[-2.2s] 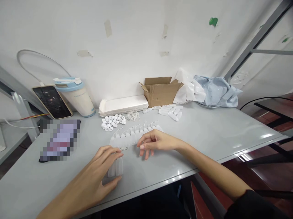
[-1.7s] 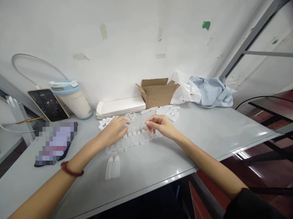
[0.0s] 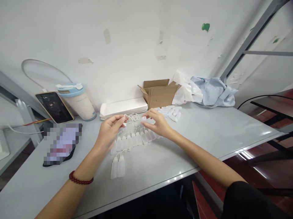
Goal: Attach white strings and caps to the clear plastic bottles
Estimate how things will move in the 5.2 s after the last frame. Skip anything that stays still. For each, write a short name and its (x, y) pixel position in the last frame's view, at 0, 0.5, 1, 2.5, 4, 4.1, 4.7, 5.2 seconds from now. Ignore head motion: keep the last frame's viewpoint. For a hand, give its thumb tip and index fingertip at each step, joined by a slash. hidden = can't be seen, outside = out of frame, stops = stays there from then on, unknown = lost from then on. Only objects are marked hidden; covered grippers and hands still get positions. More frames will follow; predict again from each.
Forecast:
clear plastic bottle: (146, 120) (139, 127) (137, 128) (139, 130) (133, 164) stops
white string with tip: (126, 118) (130, 128) (130, 126) (136, 122) (128, 152) stops
white string with tip: hidden hidden hidden hidden hidden hidden (134, 117) (124, 120)
left hand: (127, 118)/(127, 118) (135, 124)/(134, 124) (134, 126)/(135, 126) (141, 135)/(141, 122) (127, 146)/(130, 140) (130, 134)/(131, 131) (135, 117)/(134, 118) (124, 120)/(122, 119)
right hand: (143, 121)/(143, 119) (138, 131)/(137, 126) (138, 132)/(135, 126) (139, 125)/(134, 126) (156, 112)/(152, 112) (158, 110)/(154, 110) (159, 113)/(153, 109) (160, 113)/(154, 112)

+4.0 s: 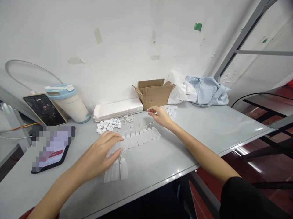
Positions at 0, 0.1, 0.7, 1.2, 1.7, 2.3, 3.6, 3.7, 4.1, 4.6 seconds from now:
clear plastic bottle: hidden hidden hidden hidden (149, 112) (136, 127) (136, 129) (136, 129) (135, 151) (130, 168)
clear plastic bottle: hidden hidden hidden hidden hidden (170, 128) (189, 139) stops
white string with tip: hidden hidden (129, 118) (119, 122) (122, 122) (128, 125) (133, 124) (132, 123) (130, 139) (129, 152)
left hand: (121, 148)/(125, 141) (124, 135)/(126, 132) (129, 118)/(129, 119) (118, 122)/(116, 120) (123, 123)/(121, 123) (130, 127)/(130, 127) (137, 135)/(137, 124) (137, 135)/(137, 124) (134, 156)/(135, 144) (129, 173)/(132, 161)
right hand: (151, 112)/(147, 113) (154, 111)/(150, 111) (155, 113)/(149, 109) (156, 114)/(150, 112) (148, 112)/(144, 110) (136, 130)/(131, 122) (135, 125)/(134, 125) (135, 125)/(134, 124) (136, 140)/(137, 142) (138, 128)/(140, 131)

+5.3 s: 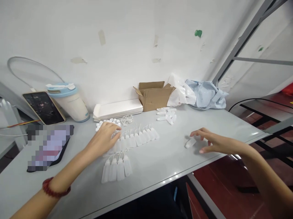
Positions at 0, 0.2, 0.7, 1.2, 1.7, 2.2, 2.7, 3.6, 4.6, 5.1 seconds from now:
clear plastic bottle: (190, 142) (190, 142) (156, 123) (147, 115) (146, 116) (144, 118) (137, 127) (139, 127) (139, 127) (138, 129)
white string with tip: hidden hidden (126, 118) (127, 112) (124, 114) (125, 115) (130, 124) (135, 124) (136, 123) (137, 123)
left hand: (121, 132)/(121, 131) (124, 125)/(125, 124) (125, 116)/(126, 118) (126, 109)/(127, 111) (123, 112)/(124, 113) (123, 115)/(124, 117) (130, 123)/(131, 124) (131, 132)/(138, 130) (134, 132)/(138, 125) (139, 136)/(140, 124)

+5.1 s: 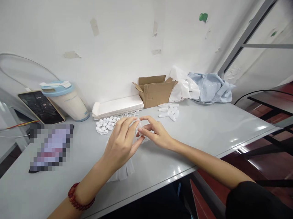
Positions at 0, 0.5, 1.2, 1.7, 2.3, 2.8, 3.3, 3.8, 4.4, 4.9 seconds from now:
clear plastic bottle: (139, 127) (137, 159) (135, 165) stops
clear plastic bottle: hidden hidden hidden hidden (163, 114) (156, 116) (143, 127) (143, 127) (141, 128) (140, 128)
white string with tip: (138, 120) (134, 146) (132, 150) stops
white string with tip: hidden hidden hidden hidden (125, 122) (131, 124) (136, 126) stops
left hand: (140, 134)/(140, 122) (139, 163)/(137, 148) (135, 170)/(135, 157) (129, 127)/(132, 126) (126, 123)/(126, 123) (132, 125)/(131, 124) (137, 128)/(137, 127) (137, 128)/(137, 127) (136, 126)/(136, 126) (138, 128)/(134, 123)
right hand: (139, 130)/(137, 121) (144, 120)/(144, 122) (147, 117)/(147, 119) (159, 109)/(155, 110) (168, 114)/(161, 112) (157, 118)/(153, 115) (143, 129)/(141, 126) (144, 128)/(140, 126) (141, 132)/(138, 127) (140, 132)/(136, 124)

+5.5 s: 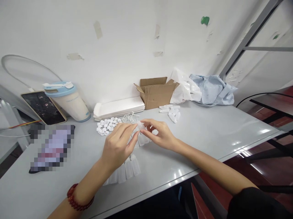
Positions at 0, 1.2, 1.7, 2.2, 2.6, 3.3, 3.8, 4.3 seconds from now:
clear plastic bottle: (141, 127) (144, 167) (143, 164) stops
clear plastic bottle: hidden hidden hidden hidden hidden hidden (173, 117) (163, 118)
white string with tip: (137, 123) (140, 153) (139, 150) stops
white string with tip: hidden hidden hidden hidden (141, 118) (138, 113) (115, 121) (126, 124)
left hand: (136, 133)/(140, 127) (144, 171)/(145, 160) (141, 168)/(142, 157) (129, 125)/(132, 125) (139, 121)/(142, 120) (137, 114)/(140, 116) (116, 121)/(114, 120) (125, 125)/(123, 124)
right hand: (142, 131)/(139, 123) (144, 125)/(145, 124) (146, 124)/(147, 122) (165, 111)/(162, 111) (174, 110)/(168, 108) (170, 114)/(168, 111) (173, 116)/(173, 115) (163, 120)/(159, 114)

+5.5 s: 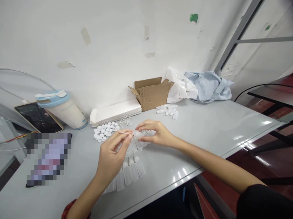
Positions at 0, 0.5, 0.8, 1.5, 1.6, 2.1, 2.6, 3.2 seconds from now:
clear plastic bottle: (139, 135) (139, 135) (139, 136) (137, 136) (137, 135) (140, 136) (145, 150) (148, 165)
white string with tip: (130, 132) (127, 132) (128, 129) (129, 130) (128, 130) (137, 130) (140, 140) (145, 151)
left hand: (132, 137)/(134, 141) (133, 137)/(134, 136) (132, 136)/(132, 134) (133, 135)/(130, 129) (133, 134)/(130, 130) (138, 143)/(139, 134) (143, 153)/(144, 146) (147, 169)/(147, 161)
right hand: (139, 140)/(137, 135) (138, 140)/(136, 135) (138, 141)/(136, 136) (136, 145)/(135, 134) (136, 144)/(136, 133) (136, 141)/(142, 132) (138, 152)/(145, 141) (154, 161)/(152, 158)

